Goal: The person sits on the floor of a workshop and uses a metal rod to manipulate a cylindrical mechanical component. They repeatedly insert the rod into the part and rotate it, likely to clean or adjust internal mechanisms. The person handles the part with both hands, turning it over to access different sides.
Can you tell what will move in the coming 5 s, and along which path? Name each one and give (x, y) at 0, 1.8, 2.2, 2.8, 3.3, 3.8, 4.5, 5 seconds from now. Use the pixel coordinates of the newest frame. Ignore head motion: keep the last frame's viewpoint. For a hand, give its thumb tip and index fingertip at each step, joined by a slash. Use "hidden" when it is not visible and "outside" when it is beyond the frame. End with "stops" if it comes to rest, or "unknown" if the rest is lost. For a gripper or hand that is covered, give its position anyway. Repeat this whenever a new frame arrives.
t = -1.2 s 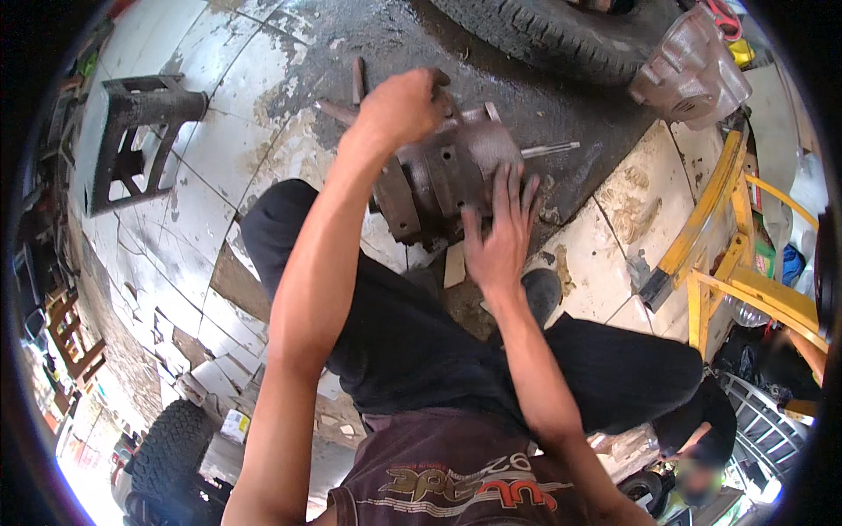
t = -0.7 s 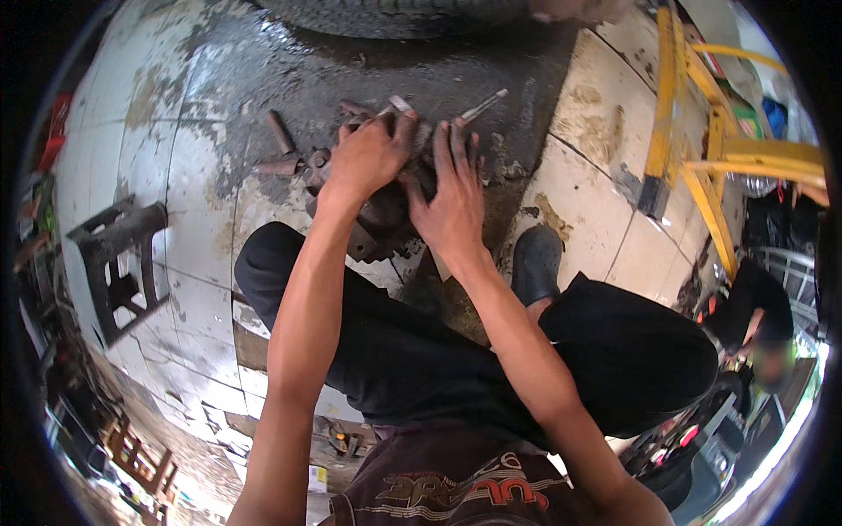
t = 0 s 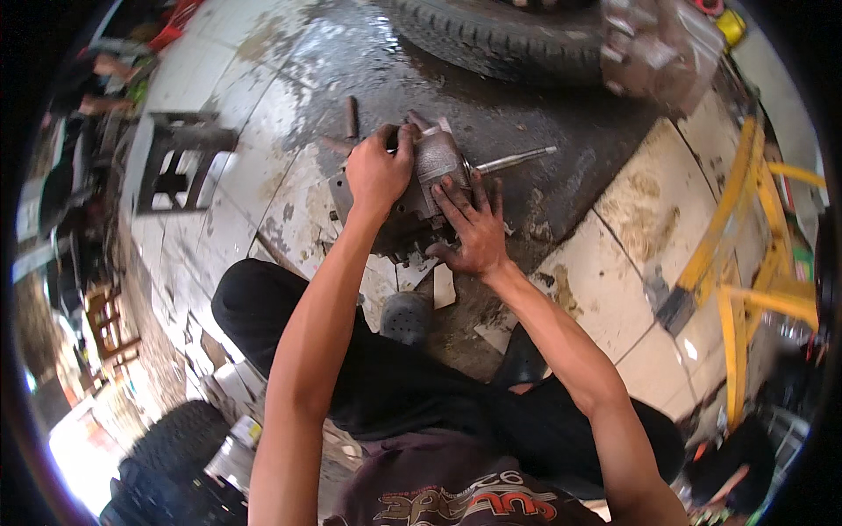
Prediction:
left hand: (408, 130)/(398, 136) (404, 140)/(394, 135) (411, 190)/(395, 146) (409, 203)/(406, 160) (419, 210)/(406, 142) (401, 214)/(402, 140) (415, 198)/(407, 133) (433, 192)/(409, 135)
right hand: (415, 234)/(426, 175) (409, 220)/(429, 166) (415, 217)/(430, 163) (397, 225)/(410, 165) (417, 211)/(433, 161) (405, 247)/(408, 202) (506, 165)/(501, 157) (462, 169)/(460, 166)

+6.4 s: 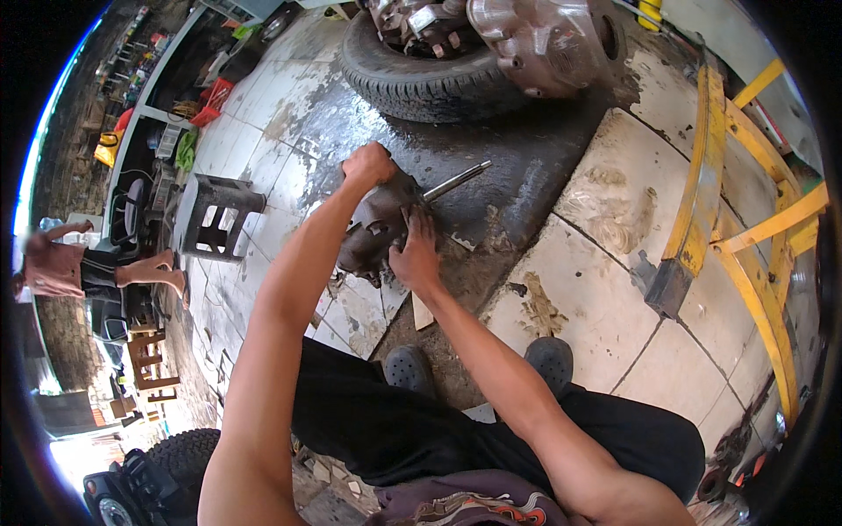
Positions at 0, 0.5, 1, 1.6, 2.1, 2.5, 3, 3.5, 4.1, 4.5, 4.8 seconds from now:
brown metal gearbox housing with shaft: (378, 221) (372, 229) (381, 216) (382, 211) (385, 204) (385, 205) (384, 214) (384, 216) (384, 221) stops
folded dark brown sandpaper: hidden hidden (444, 214) (438, 199) (432, 186) (428, 175) (401, 173) (407, 176) (405, 166) (428, 160) (451, 174)
left hand: (388, 166)/(380, 158) (401, 209)/(389, 194) (370, 181)/(367, 175) (371, 183)/(371, 180) (372, 183)/(371, 181) (371, 182)/(371, 179) (373, 179)/(369, 179) (376, 177)/(372, 180) (382, 175)/(375, 176) (399, 173)/(386, 172) (404, 173)/(392, 170)
right hand: (395, 247)/(416, 206) (413, 236)/(417, 217) (445, 215)/(447, 217) (408, 195)/(395, 170) (418, 215)/(400, 182) (424, 178)/(428, 170) (395, 177)/(404, 182) (397, 179)/(407, 186) (398, 164)/(414, 171) (412, 163)/(425, 162) (433, 171)/(436, 169)

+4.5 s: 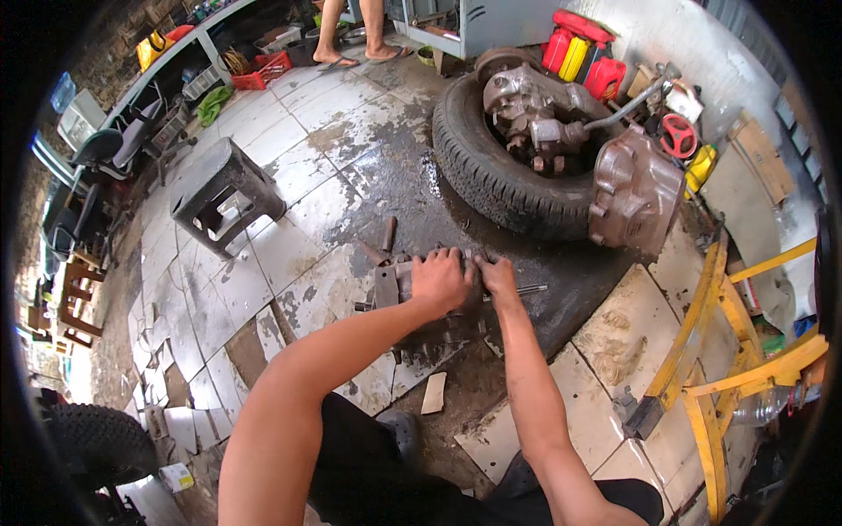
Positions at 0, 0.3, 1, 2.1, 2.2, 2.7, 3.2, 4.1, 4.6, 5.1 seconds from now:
folded dark brown sandpaper: (483, 256) (500, 279) (470, 259) (467, 250) (470, 264) (471, 255) (468, 271) (463, 261) stops
right hand: (470, 254)/(477, 256) (486, 270)/(485, 267) (466, 265)/(473, 268) (463, 254)/(467, 258) (466, 273)/(469, 275) (467, 260)/(469, 258) (465, 272)/(468, 275) (461, 270)/(466, 275) (467, 270)/(470, 275) (467, 269)/(470, 268)

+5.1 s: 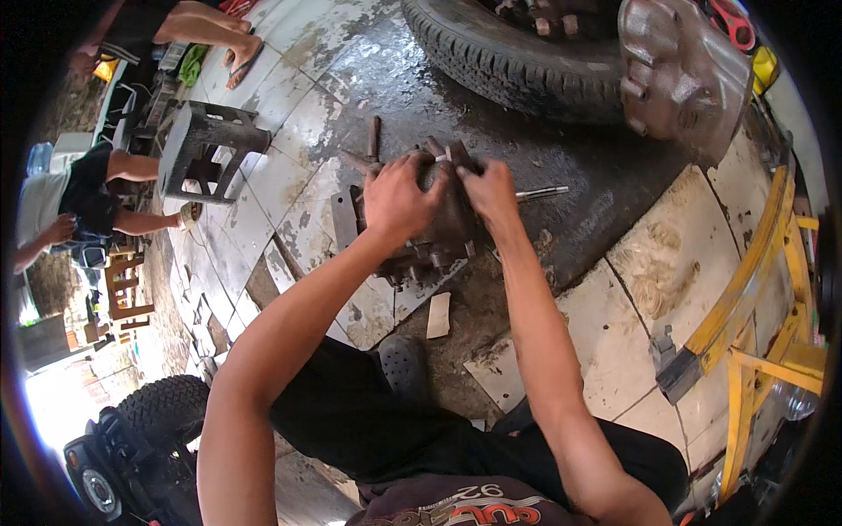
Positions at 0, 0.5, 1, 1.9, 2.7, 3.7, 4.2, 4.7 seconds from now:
folded dark brown sandpaper: (462, 158) (467, 163) (467, 162) (466, 147) (468, 174) (454, 166) (453, 154) (453, 153)

